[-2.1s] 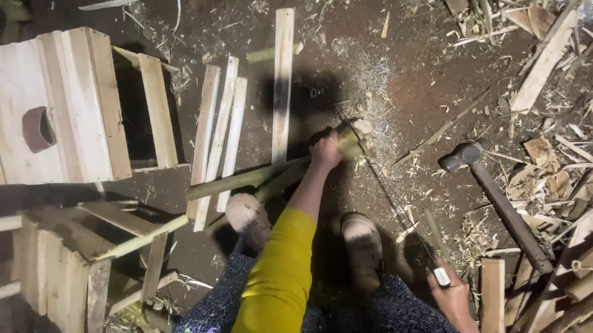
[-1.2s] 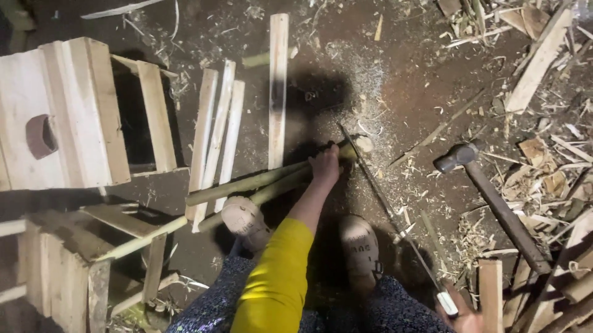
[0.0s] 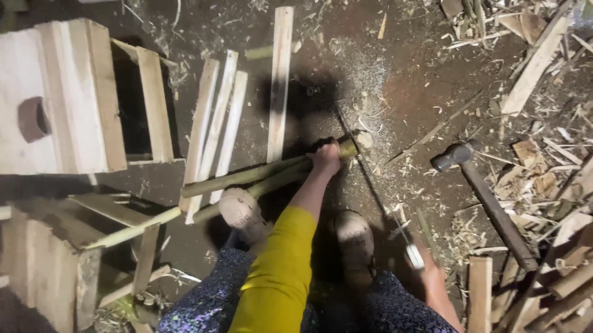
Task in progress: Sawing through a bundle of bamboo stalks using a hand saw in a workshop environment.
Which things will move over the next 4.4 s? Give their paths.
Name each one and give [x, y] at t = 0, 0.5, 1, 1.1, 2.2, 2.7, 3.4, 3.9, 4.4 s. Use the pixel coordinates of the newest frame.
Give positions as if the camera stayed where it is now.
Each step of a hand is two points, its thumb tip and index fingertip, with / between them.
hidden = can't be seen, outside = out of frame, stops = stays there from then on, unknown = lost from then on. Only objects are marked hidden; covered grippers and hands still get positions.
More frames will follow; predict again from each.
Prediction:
hand saw with black and white handle: [377, 191] [356, 149] [370, 175] [359, 156] [374, 206] [351, 143] [351, 143] [380, 195] [379, 202]
right hand: [417, 254]/[414, 245] [387, 217]/[395, 196] [402, 245]/[406, 232] [387, 224]/[394, 212] [406, 282]/[413, 262] [377, 211]/[384, 199] [384, 209]/[391, 187] [410, 269]/[419, 253] [413, 286]/[420, 265]

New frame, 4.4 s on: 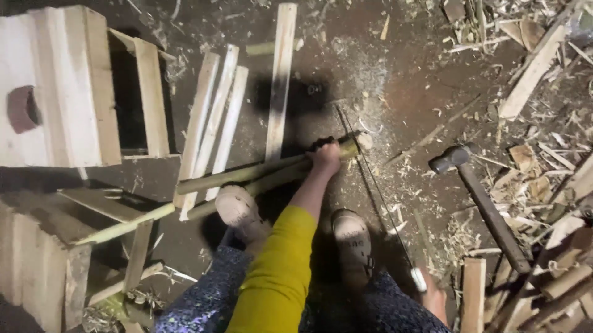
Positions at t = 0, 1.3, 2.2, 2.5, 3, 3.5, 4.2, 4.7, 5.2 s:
hand saw with black and white handle: [380, 200] [362, 161] [386, 215] [353, 135] [383, 198] [380, 197] [381, 194] [358, 135] [374, 173]
right hand: [412, 284]/[419, 264] [390, 233]/[398, 219] [417, 295]/[423, 275] [383, 210]/[389, 196] [419, 268]/[418, 258] [411, 285]/[418, 261] [408, 278]/[416, 257] [391, 215]/[395, 195] [399, 240]/[405, 222]

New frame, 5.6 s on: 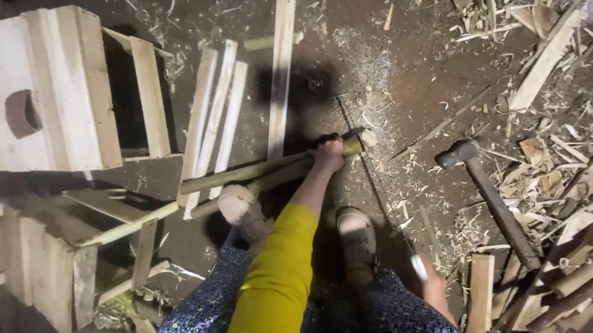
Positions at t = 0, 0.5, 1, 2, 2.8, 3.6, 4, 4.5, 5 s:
hand saw with black and white handle: [381, 191] [362, 130] [363, 141] [405, 221] [391, 181] [392, 131] [390, 130] [410, 167] [409, 182]
long green bamboo stalk: [280, 176] [286, 172] [284, 166] [374, 180] [302, 163] [296, 157] [295, 159] [298, 153] [301, 158]
left hand: [338, 156]/[341, 145] [346, 157]/[342, 141] [340, 153]/[336, 142] [368, 228]/[363, 196] [369, 161]/[377, 147] [361, 142]/[361, 127] [369, 144]/[368, 125] [386, 135]/[373, 119] [377, 142]/[377, 127]
right hand: [404, 267]/[415, 249] [380, 200]/[389, 191] [384, 215]/[393, 197] [441, 322]/[460, 301] [409, 257]/[427, 235] [410, 201]/[416, 184] [410, 203]/[416, 185] [433, 248]/[443, 229] [432, 258]/[440, 240]

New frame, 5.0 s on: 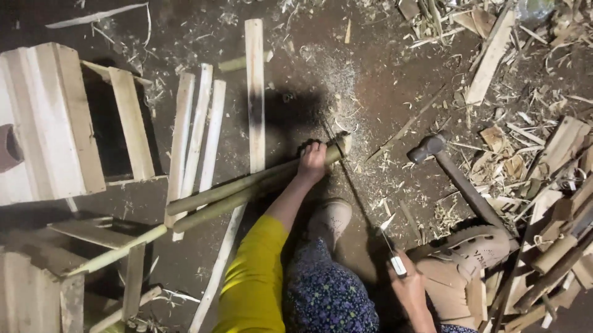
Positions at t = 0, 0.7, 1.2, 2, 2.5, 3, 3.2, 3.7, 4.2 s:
hand saw with black and white handle: [361, 196] [362, 196] [362, 195] [361, 182] [362, 168] [361, 184] [356, 188] [355, 189] [355, 175]
long green bamboo stalk: [261, 186] [262, 188] [265, 192] [264, 185] [277, 176] [271, 173] [271, 173] [276, 183] [269, 185]
left hand: [328, 163]/[325, 149] [328, 165]/[323, 151] [324, 164]/[323, 150] [292, 177]/[290, 158] [306, 176]/[295, 147] [248, 246]/[241, 231] [235, 268]/[225, 249] [249, 233]/[241, 213] [245, 210]/[244, 198]
right hand: [393, 269]/[398, 250] [392, 261]/[395, 242] [394, 258]/[399, 238] [389, 255]/[395, 237] [383, 244]/[389, 228] [373, 245]/[383, 230] [372, 248]/[382, 234] [370, 254]/[380, 239] [365, 243]/[378, 227]

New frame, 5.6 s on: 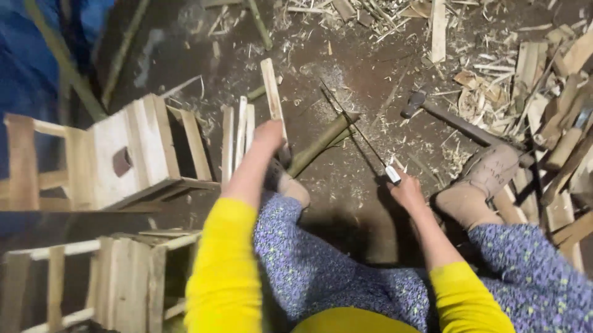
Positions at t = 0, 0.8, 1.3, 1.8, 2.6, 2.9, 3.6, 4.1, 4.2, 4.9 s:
hand saw with black and white handle: [361, 135] [360, 134] [365, 141] [365, 139] [369, 141] [371, 143] [374, 149] [356, 140] [367, 148] [358, 124]
long green bamboo stalk: [301, 161] [299, 170] [298, 173] [299, 178] [299, 182] [299, 181] [299, 180] [299, 180] [298, 179] [301, 166]
left hand: [281, 139]/[277, 133] [341, 134]/[336, 125] [346, 134]/[341, 132] [344, 138]/[338, 136] [337, 136]/[330, 132] [346, 127]/[339, 138] [345, 137]/[337, 140] [337, 136]/[339, 137] [337, 136]/[338, 135] [337, 121]/[334, 112]
right hand: [389, 186]/[394, 174] [403, 175]/[400, 155] [410, 181]/[410, 162] [413, 179]/[413, 161] [421, 184]/[415, 162] [431, 192]/[424, 167] [428, 197]/[424, 175] [396, 183]/[398, 170] [408, 192]/[410, 179] [390, 166]/[395, 157]

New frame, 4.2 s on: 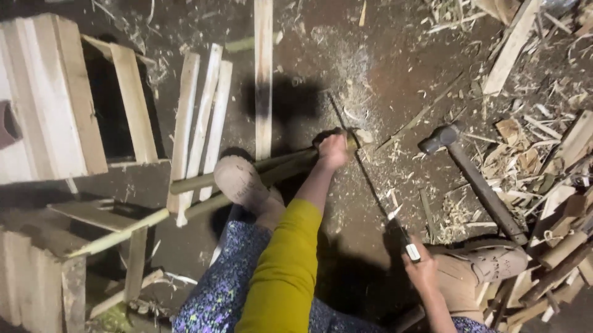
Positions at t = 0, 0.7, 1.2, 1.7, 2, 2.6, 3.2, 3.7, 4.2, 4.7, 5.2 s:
hand saw with black and white handle: [373, 179] [374, 149] [372, 158] [372, 158] [372, 158] [362, 144] [389, 186] [396, 211] [377, 163] [365, 141] [381, 172]
long green bamboo stalk: [275, 175] [284, 171] [256, 203] [256, 203] [282, 182] [281, 172] [285, 174] stops
left hand: [342, 152]/[344, 150] [352, 153]/[352, 135] [319, 181]/[328, 161] [321, 184]/[322, 169] [347, 170]/[337, 162] [343, 152]/[343, 147] [366, 148]/[350, 150] [351, 151]/[346, 150] [355, 154]/[353, 158] [347, 146]/[345, 152] [362, 153]/[349, 148]
right hand: [400, 252]/[408, 236] [394, 221]/[403, 209] [397, 271]/[408, 246] outside [461, 271]/[472, 246] [384, 211]/[391, 193] [415, 261]/[424, 240] [428, 288]/[435, 268] [404, 239]/[410, 222] [397, 217]/[402, 194] [411, 248]/[417, 229]

